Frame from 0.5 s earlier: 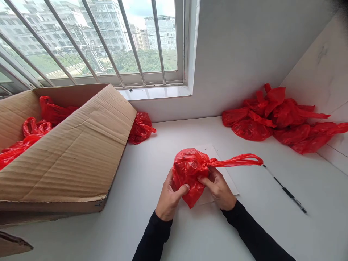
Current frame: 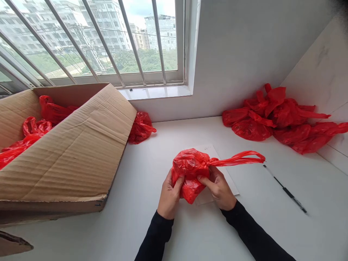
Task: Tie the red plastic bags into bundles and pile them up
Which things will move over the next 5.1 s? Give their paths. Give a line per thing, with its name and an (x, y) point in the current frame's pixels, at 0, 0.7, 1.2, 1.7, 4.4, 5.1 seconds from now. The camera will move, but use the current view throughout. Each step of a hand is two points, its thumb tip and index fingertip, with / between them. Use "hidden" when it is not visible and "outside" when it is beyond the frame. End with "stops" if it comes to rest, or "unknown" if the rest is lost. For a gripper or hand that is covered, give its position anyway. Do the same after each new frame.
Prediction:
knotted red plastic bag: (190, 172) (192, 171) (174, 167) (173, 165) (159, 125) (159, 125)
knotted red plastic bag: (234, 117) (234, 117) (234, 117) (234, 117) (226, 106) (195, 186)
left hand: (183, 173)/(182, 165) (196, 185)/(187, 166) (178, 176)/(169, 165) (174, 176)/(174, 163) (171, 148)/(167, 140) (186, 178)/(188, 170)
right hand: (199, 175)/(197, 167) (201, 173)/(199, 162) (198, 171)/(195, 160) (206, 168)/(202, 166) (229, 103)/(225, 99) (201, 172)/(196, 162)

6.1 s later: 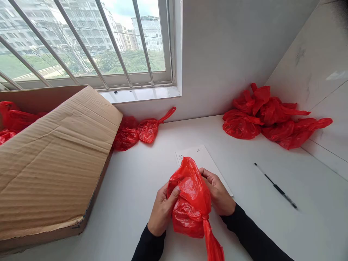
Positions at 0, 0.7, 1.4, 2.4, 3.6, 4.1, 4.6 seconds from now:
knotted red plastic bag: (190, 199) (191, 195) (182, 193) (183, 198) (180, 182) (180, 185) (177, 186)
left hand: (180, 187)/(185, 183) (179, 185)/(186, 197) (181, 190)/(183, 193) (184, 193)/(184, 198) (184, 191)/(186, 187) (185, 191)/(186, 185) unknown
right hand: (197, 175)/(191, 178) (198, 179)/(192, 177) (192, 186)/(187, 177) (192, 184)/(187, 179) (195, 180)/(190, 176) (192, 183)/(193, 185) (190, 185)/(185, 180)

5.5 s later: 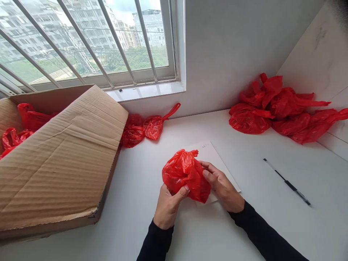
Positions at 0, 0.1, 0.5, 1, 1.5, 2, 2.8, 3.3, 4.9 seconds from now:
knotted red plastic bag: (185, 175) (183, 175) (182, 171) (185, 171) (186, 171) (185, 170) (185, 172) (182, 173) (177, 169)
left hand: (189, 185)/(189, 173) (187, 184)/(187, 175) (181, 178)/(186, 176) (184, 178)/(189, 175) (186, 181)/(185, 178) (185, 180)/(185, 173) (186, 183)/(186, 173) (182, 178)/(183, 173) (162, 176)/(152, 166)
right hand: (203, 171)/(195, 162) (199, 180)/(193, 165) (194, 185)/(192, 169) (199, 176)/(196, 173) (198, 177)/(196, 177) (196, 178)/(195, 179) (191, 187)/(193, 180) (194, 181)/(192, 181) (194, 180)/(188, 175)

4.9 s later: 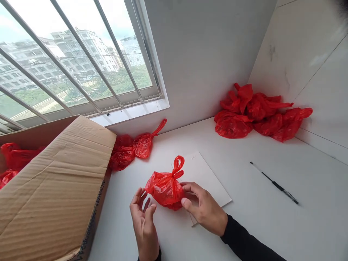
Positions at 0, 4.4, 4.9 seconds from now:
knotted red plastic bag: (166, 189) (154, 143) (154, 143)
knotted red plastic bag: (244, 98) (170, 149) (163, 185)
right hand: (183, 199)/(178, 193) (202, 135)/(192, 128) (193, 188)/(192, 193)

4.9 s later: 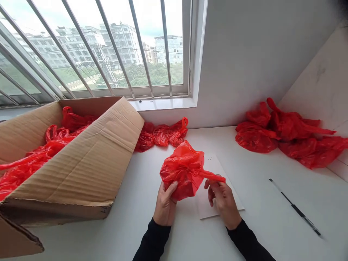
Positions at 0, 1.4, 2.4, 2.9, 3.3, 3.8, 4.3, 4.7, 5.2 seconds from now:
knotted red plastic bag: (183, 171) (193, 178) (196, 179) (196, 180) (194, 181) (193, 182) (194, 178) (195, 180) (194, 184)
left hand: (177, 181)/(176, 174) (185, 183)/(183, 173) (189, 186)/(191, 180) (188, 185)/(191, 184) (184, 183)/(188, 179) (184, 182)/(186, 177) (189, 186)/(187, 175) (187, 185)/(190, 180) (192, 190)/(194, 188)
right hand: (210, 182)/(207, 186) (208, 181)/(204, 185) (206, 181)/(201, 177) (206, 182)/(201, 175) (205, 183)/(200, 178) (205, 183)/(199, 177) (207, 181)/(201, 177) (206, 181)/(201, 177) (203, 184)/(197, 182)

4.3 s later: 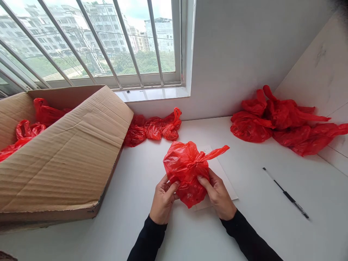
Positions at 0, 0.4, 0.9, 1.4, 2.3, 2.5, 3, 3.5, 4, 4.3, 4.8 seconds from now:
knotted red plastic bag: (186, 173) (187, 174) (186, 179) (184, 178) (187, 180) (187, 181) (187, 180) (187, 182) (187, 184) (187, 184) (187, 187)
left hand: (181, 180)/(180, 169) (179, 179)/(182, 174) (184, 185)/(186, 182) (181, 182)/(183, 181) (184, 184)/(185, 179) (188, 187)/(187, 180) (184, 182)/(185, 179) (186, 184)/(185, 182) (182, 181)/(184, 182) (178, 178)/(182, 180) (181, 179)/(183, 180)
right hand: (200, 175)/(194, 171) (199, 175)/(194, 171) (196, 178)/(190, 176) (193, 182)/(191, 183) (194, 180)/(192, 182) (195, 178)/(192, 181) (195, 180)/(192, 179) (194, 180)/(194, 185) (194, 179)/(191, 181) (193, 181)/(190, 178) (193, 180)/(191, 184)

